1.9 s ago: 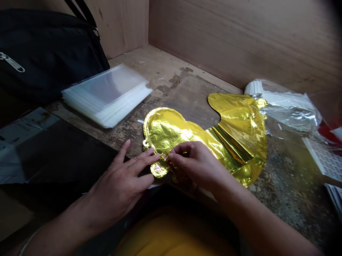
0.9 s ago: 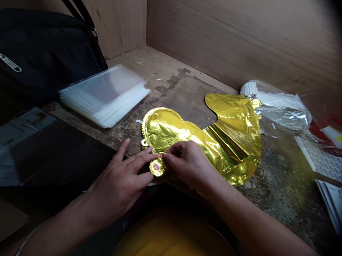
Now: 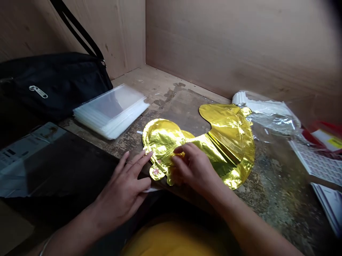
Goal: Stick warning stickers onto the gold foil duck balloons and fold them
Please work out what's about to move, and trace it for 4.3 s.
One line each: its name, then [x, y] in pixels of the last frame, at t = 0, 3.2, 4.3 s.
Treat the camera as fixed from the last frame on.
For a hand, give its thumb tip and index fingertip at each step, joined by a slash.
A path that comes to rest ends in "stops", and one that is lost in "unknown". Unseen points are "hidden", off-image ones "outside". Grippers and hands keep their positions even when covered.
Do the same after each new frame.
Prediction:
gold foil balloon: [200, 146] [222, 157] [209, 151]
left hand: [144, 186]/[147, 191] [216, 204]/[224, 194] [185, 178]/[200, 164]
right hand: [172, 161]/[171, 156] outside [246, 128]/[240, 130]

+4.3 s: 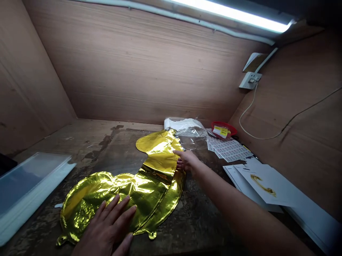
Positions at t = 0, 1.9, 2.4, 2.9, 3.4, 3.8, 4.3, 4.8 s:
gold foil balloon: [147, 186] [148, 180] [148, 183] [147, 186] [152, 183] [148, 183] [145, 190] [140, 199]
left hand: [127, 234]/[137, 208] [115, 211]/[123, 191] [123, 215]/[133, 198] [126, 218]/[135, 198] [128, 222]/[137, 200] [129, 225]/[137, 201] [103, 201]/[106, 187] [102, 194]/[100, 203]
right hand: [170, 150]/[170, 152] [153, 146]/[154, 147] [154, 159]/[154, 149] [150, 199]/[151, 175] [158, 182]/[159, 165] [157, 185]/[156, 167] [156, 196]/[150, 182] [158, 194]/[150, 183]

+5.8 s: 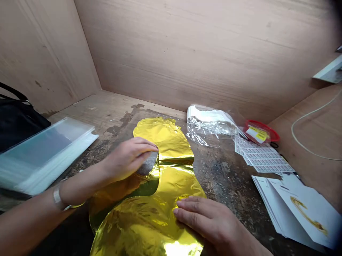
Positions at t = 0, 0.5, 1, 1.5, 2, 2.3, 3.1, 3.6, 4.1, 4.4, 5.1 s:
gold foil balloon: [168, 196] [175, 163] [170, 167] [172, 166] [168, 157] [168, 153] [171, 152] [167, 153] [176, 172] [162, 187] [162, 178]
left hand: [151, 155]/[158, 154] [157, 188]/[166, 187] [151, 189]/[163, 182] [150, 173]/[150, 155] [151, 167]/[153, 150] [151, 168]/[154, 153] [146, 139]/[144, 136] [152, 137]/[151, 136] [151, 209]/[174, 199] [158, 250]/[166, 234] [163, 203]/[172, 198]
right hand: [188, 221]/[172, 214] [183, 156]/[185, 161] [172, 147]/[177, 150] [174, 145]/[175, 140] [160, 172]/[158, 157] [161, 184]/[160, 161] unknown

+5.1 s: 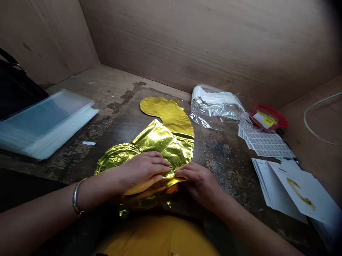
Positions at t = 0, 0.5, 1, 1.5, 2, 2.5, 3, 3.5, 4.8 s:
gold foil balloon: [163, 153] [164, 146] [165, 147] [162, 150] [159, 147] [162, 147] [169, 147] [166, 167] [164, 154]
left hand: [164, 174]/[172, 171] [150, 159]/[146, 142] [147, 157]/[152, 141] [144, 161]/[156, 148] [148, 147]/[153, 135] [154, 153]/[161, 141] [159, 161]/[164, 144] [159, 187]/[158, 185] [154, 160]/[160, 158]
right hand: [183, 178]/[174, 179] [174, 159]/[177, 165] [182, 160]/[186, 168] [181, 158]/[185, 165] [162, 173]/[158, 152] [164, 173]/[161, 150] [182, 168]/[173, 160] [178, 209]/[173, 172] [173, 163]/[168, 154]

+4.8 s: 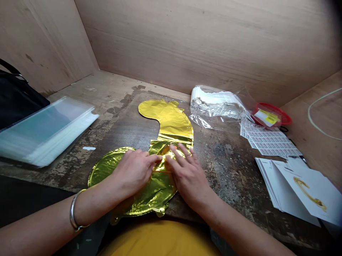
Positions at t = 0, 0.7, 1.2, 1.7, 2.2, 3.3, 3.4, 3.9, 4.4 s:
gold foil balloon: [165, 156] [162, 158] [163, 189] [159, 185] [158, 175] outside outside outside [171, 173]
white folded packaging card: [308, 193] [308, 193] [308, 193] [308, 193] [308, 193] [308, 193] [308, 193] [322, 183] [158, 160]
left hand: [155, 163]/[161, 161] [152, 173]/[152, 179] [147, 197]/[161, 189] [149, 218]/[155, 196] [144, 184]/[145, 174] [225, 163]/[241, 146] [251, 172]/[276, 157] [316, 163]/[299, 163] [146, 148]/[146, 155]
right hand: [173, 166]/[169, 157] [172, 171]/[165, 160] [181, 189]/[168, 186] [177, 192]/[168, 189] [169, 177]/[179, 185] outside outside outside [182, 172]/[188, 168]

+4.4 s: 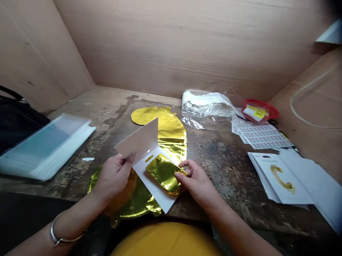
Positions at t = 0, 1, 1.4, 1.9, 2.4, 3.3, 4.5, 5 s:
white folded packaging card: [152, 164] [162, 178] [161, 179] [162, 177] [168, 170] [186, 152] hidden hidden
clear plastic sleeve: [45, 141] [45, 141] [45, 141] [45, 141] [45, 141] [45, 141] [54, 144] [55, 144]
left hand: [138, 153]/[140, 160] [152, 189]/[158, 168] [156, 153]/[153, 149] [163, 159]/[161, 159] [144, 166]/[147, 157] [97, 155]/[95, 141] [40, 142]/[42, 136] [48, 143]/[50, 138]
right hand: [174, 172]/[180, 168] [179, 190]/[170, 187] [178, 189]/[172, 189] [180, 191]/[174, 188] [184, 180]/[169, 166] [187, 157]/[184, 152] unknown

